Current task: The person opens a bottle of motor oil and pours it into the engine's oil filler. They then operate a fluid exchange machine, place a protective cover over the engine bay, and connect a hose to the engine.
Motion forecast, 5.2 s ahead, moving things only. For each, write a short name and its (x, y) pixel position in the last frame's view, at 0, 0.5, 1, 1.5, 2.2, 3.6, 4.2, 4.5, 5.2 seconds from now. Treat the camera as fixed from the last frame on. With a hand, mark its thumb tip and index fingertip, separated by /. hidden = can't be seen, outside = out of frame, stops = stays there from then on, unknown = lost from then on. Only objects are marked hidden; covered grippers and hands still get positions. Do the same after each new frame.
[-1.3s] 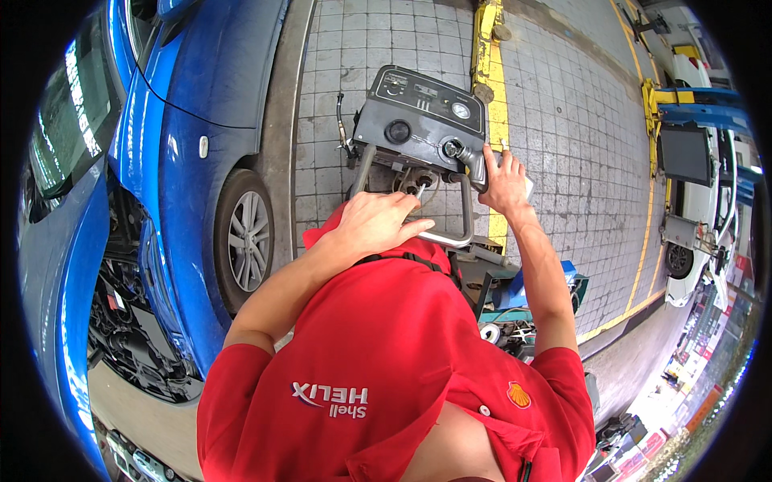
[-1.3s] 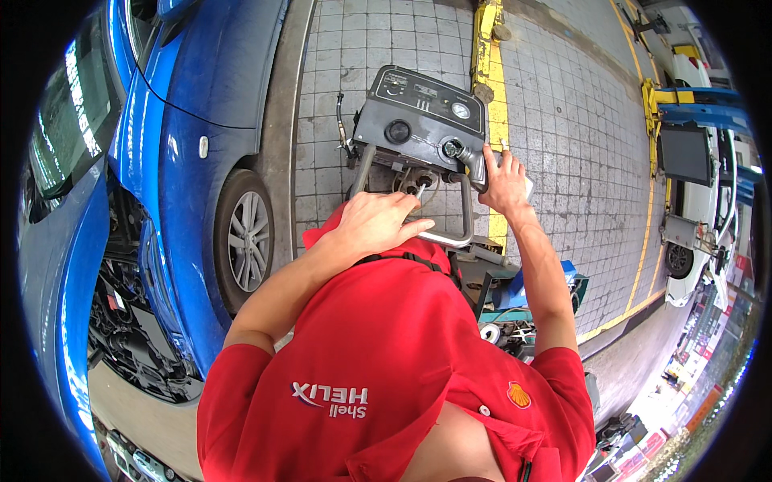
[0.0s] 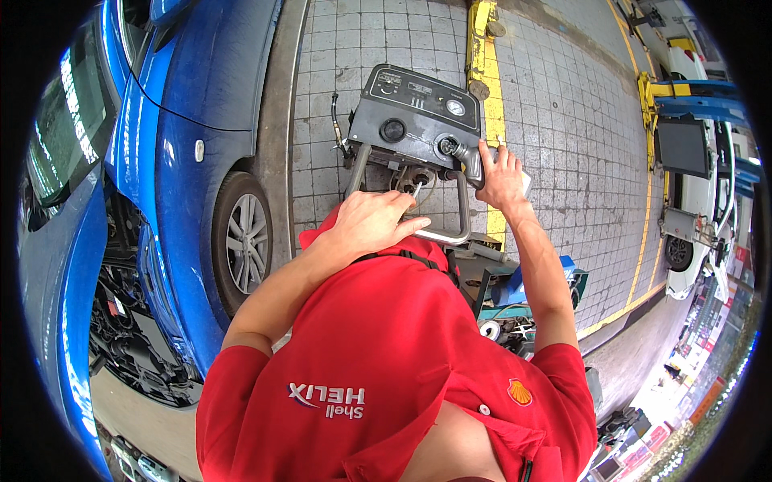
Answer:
left hand: (425, 224)/(406, 207) (425, 224)/(405, 207) (424, 224)/(406, 208) (424, 223)/(405, 208) (423, 224)/(405, 207) (420, 223)/(404, 207) (413, 222)/(401, 206) (411, 218)/(404, 201) (405, 214)/(398, 201)
right hand: (483, 194)/(483, 138) (484, 192)/(482, 139) (484, 192)/(482, 138) (482, 194)/(481, 138) (484, 192)/(481, 138) (481, 191)/(481, 140) (474, 190)/(475, 138) (466, 175)/(471, 139) (460, 172)/(460, 136)

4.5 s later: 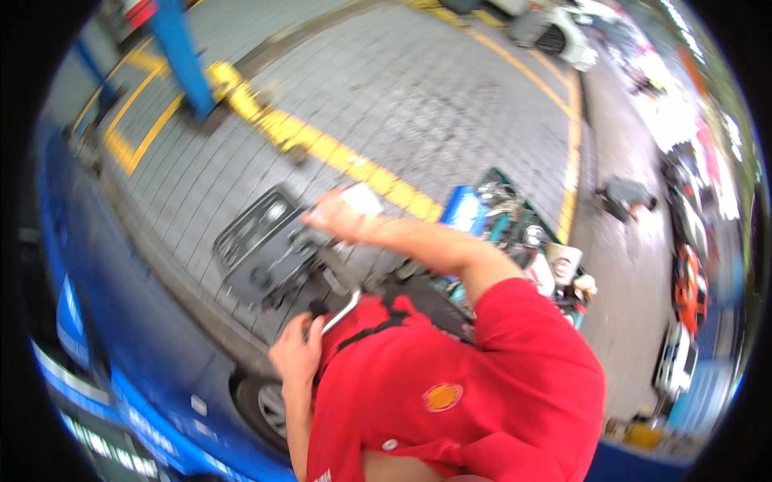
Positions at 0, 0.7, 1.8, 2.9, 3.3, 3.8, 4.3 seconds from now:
gray oil bottle: (344, 211) (336, 210) (337, 211) (336, 211) (335, 209) (332, 205) (324, 200)
right hand: (333, 234)/(303, 216) (329, 237)/(299, 220) (350, 230)/(303, 210) (352, 229)/(302, 210) (351, 228)/(301, 209) (347, 222)/(296, 211) (332, 216)/(291, 215)

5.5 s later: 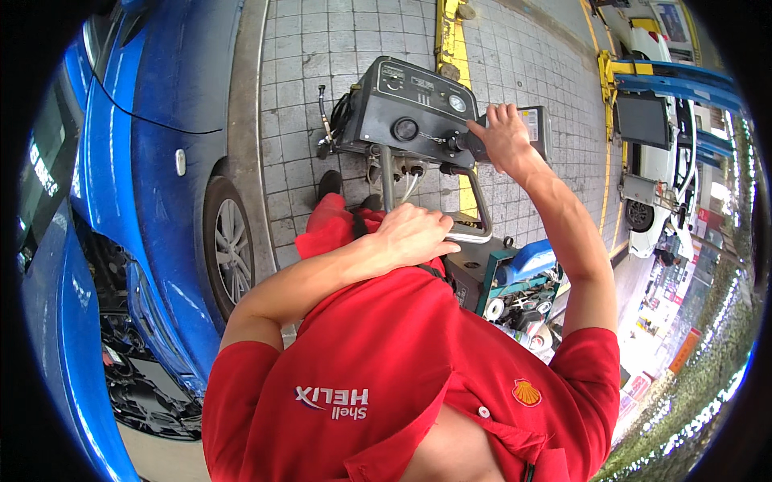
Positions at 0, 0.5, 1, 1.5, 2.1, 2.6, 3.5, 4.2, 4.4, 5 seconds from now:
gray oil bottle: (503, 135) (504, 136) (501, 120) (520, 140) (499, 146) (491, 158) (507, 180) (503, 160) (504, 153) (500, 95)
gray bottle cap: hidden hidden hidden hidden hidden (152, 291) (499, 137) (496, 109) (502, 105) (492, 53)
left hand: (454, 250)/(437, 229) (359, 221)/(347, 205) (171, 332)/(165, 334) (118, 294)/(118, 287) (108, 319)/(104, 315) (160, 291)/(143, 280) (496, 151)/(505, 132) (489, 112)/(503, 108) (492, 106)/(511, 106) (513, 53)/(477, 48)
right hand: (502, 161)/(471, 118) (507, 162)/(480, 118) (505, 151)/(478, 102) (511, 157)/(493, 116) (491, 174)/(477, 117) (480, 174)/(488, 123) (482, 194)/(529, 153) (465, 170)/(527, 138) (462, 162)/(528, 136) (460, 87)/(528, 73)

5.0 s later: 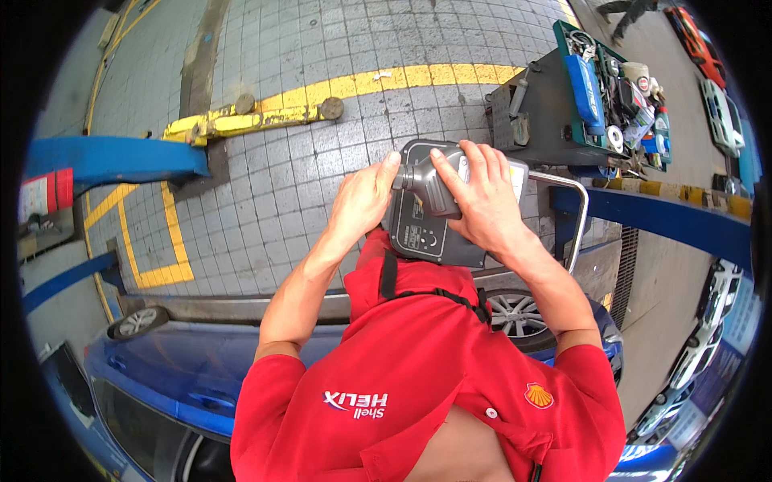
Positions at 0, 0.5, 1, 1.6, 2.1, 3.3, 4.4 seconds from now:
gray oil bottle: (463, 182) (459, 207) (419, 179) (346, 150) (353, 137) (366, 137) (398, 18)
gray bottle cap: (398, 177) (397, 182) (376, 140) (335, 84) (337, 77) (361, 84) hidden
left hand: (395, 156)/(389, 188) (394, 182)/(395, 176) (371, 134)/(395, 108) (328, 90)/(346, 84) (332, 82)/(344, 73) (348, 93)/(373, 79) (390, 9)/(387, 5)
right hand: (454, 218)/(433, 152) (436, 234)/(441, 172) (392, 200)/(418, 140) (316, 166)/(360, 112) (320, 144)/(370, 99) (397, 177)/(450, 167) (470, 203)/(498, 208)

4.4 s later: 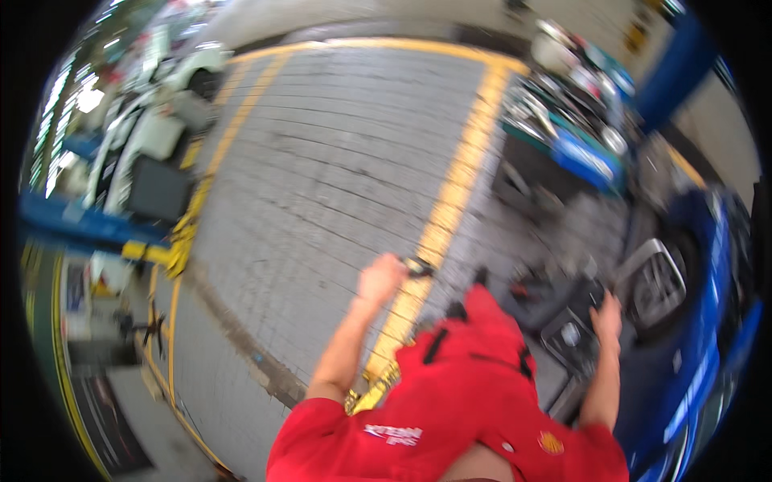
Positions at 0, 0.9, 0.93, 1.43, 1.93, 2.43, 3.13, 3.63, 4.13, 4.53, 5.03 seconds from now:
gray metal cabinet door: hidden hidden hidden (510, 122) (510, 122) (516, 130) (450, 155) (441, 172) (447, 166) (452, 147) (491, 36)
red protective fender cover: hidden hidden hidden hidden hidden hidden (535, 150) (550, 186) (524, 150) (482, 60) (449, 23)
left hand: (403, 269)/(393, 264) (426, 190)/(417, 194) (428, 185)/(419, 189) (477, 117)/(472, 120) (507, 121)/(505, 121) (514, 126)/(512, 127) (426, 139)/(425, 148) (417, 149)/(421, 151) (421, 152)/(424, 153) (440, 142)/(439, 148) (444, 46)/(448, 50)
right hand: (592, 312)/(607, 292) (552, 204)/(552, 203) (546, 196)/(547, 196) (449, 114)/(448, 117) (451, 111)/(448, 111) (483, 95)/(482, 99) (497, 150)/(507, 164) (565, 179)/(571, 199) (527, 158)/(534, 169) (483, 81)/(486, 84) (435, 34)/(461, 33)

